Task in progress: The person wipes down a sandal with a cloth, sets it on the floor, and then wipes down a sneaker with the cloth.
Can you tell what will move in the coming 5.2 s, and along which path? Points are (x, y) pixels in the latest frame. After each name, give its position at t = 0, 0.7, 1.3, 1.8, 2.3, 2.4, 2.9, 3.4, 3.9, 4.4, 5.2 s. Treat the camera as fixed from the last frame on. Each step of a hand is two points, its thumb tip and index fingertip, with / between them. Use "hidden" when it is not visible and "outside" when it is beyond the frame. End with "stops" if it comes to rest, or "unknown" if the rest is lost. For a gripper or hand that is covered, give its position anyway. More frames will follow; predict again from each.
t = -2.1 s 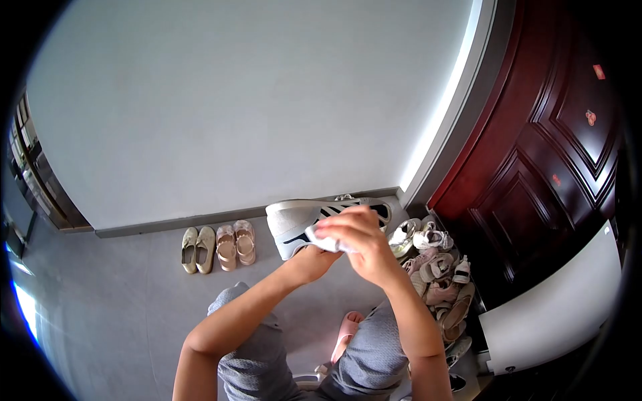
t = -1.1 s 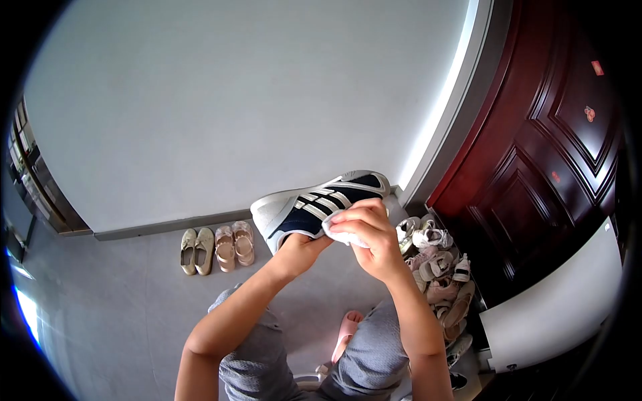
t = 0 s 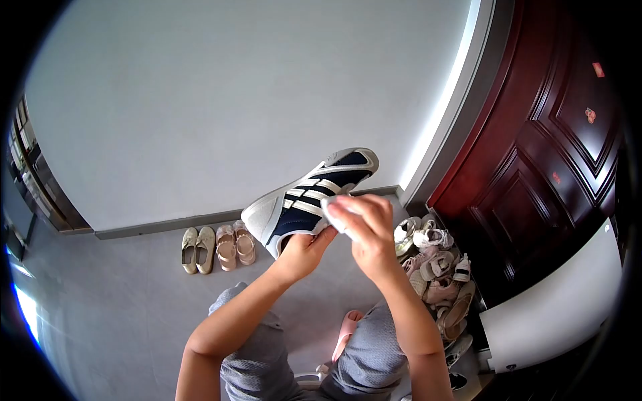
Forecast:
navy and white striped sneaker: (308, 200) (333, 202) (335, 201) (340, 202) (343, 207) (336, 206) (321, 212) (314, 217) (307, 218) (330, 212) (327, 201)
white wiping cloth: (334, 215) (361, 200) (334, 223) (367, 215) (394, 187) (388, 183) (395, 193) (367, 198) (372, 194) (380, 189) (339, 224)
left hand: (331, 231)/(338, 225) (339, 240)/(346, 224) (338, 252)/(346, 231) (331, 237)/(340, 207) (329, 237)/(337, 208) (332, 239)/(340, 217) (335, 252)/(340, 238) (335, 250)/(339, 239) (319, 248)/(331, 234) (327, 246)/(338, 218) (288, 201)/(324, 196)
right hand: (342, 224)/(330, 206) (370, 207)/(362, 186) (346, 226)/(332, 211) (374, 219)/(368, 204) (400, 195)/(399, 170) (394, 192)/(391, 166) (400, 201)/(397, 177) (375, 206)/(369, 186) (378, 201)/(374, 181) (389, 200)/(385, 172) (350, 227)/(337, 210)

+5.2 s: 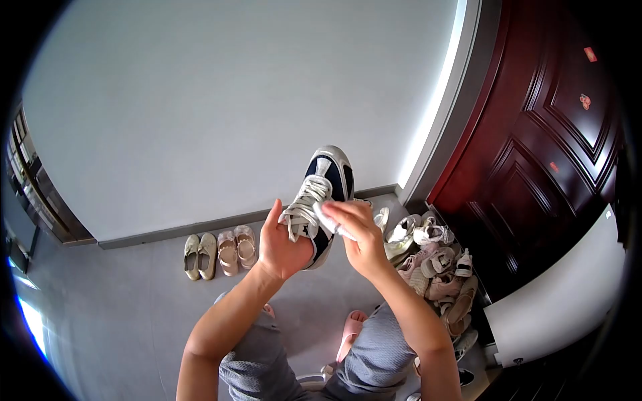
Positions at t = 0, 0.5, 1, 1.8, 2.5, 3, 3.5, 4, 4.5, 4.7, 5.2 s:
navy and white striped sneaker: (321, 200) (312, 198) (310, 192) (277, 228) (283, 236) stops
navy and white striped sneaker: (362, 203) (362, 203) (362, 203) (362, 203) (362, 203) (352, 202) (335, 203) (313, 184) (376, 213) (376, 210) (353, 199)
white wiping cloth: (329, 220) (308, 246) (325, 234) (364, 206) (341, 217) (333, 211) (333, 218) (358, 231) hidden hidden hidden
left hand: (280, 200)/(314, 194) (273, 198)/(310, 193) (288, 198)/(301, 188) (278, 228)/(277, 224) (285, 238)/(282, 236) (280, 244)/(279, 242) (305, 228)/(307, 227) (305, 226)/(293, 197) (349, 217)/(346, 193) (364, 256)/(360, 244) (350, 228)/(350, 228)
right hand: (341, 223)/(326, 206) (318, 245)/(300, 239) (337, 239)/(320, 222) (371, 208)/(360, 195) (342, 215)/(340, 209) (334, 211)/(334, 207) (341, 228)/(339, 227) (369, 232)/(363, 220) (380, 220)/(384, 231) (373, 225)/(380, 236) (360, 221)/(370, 226)

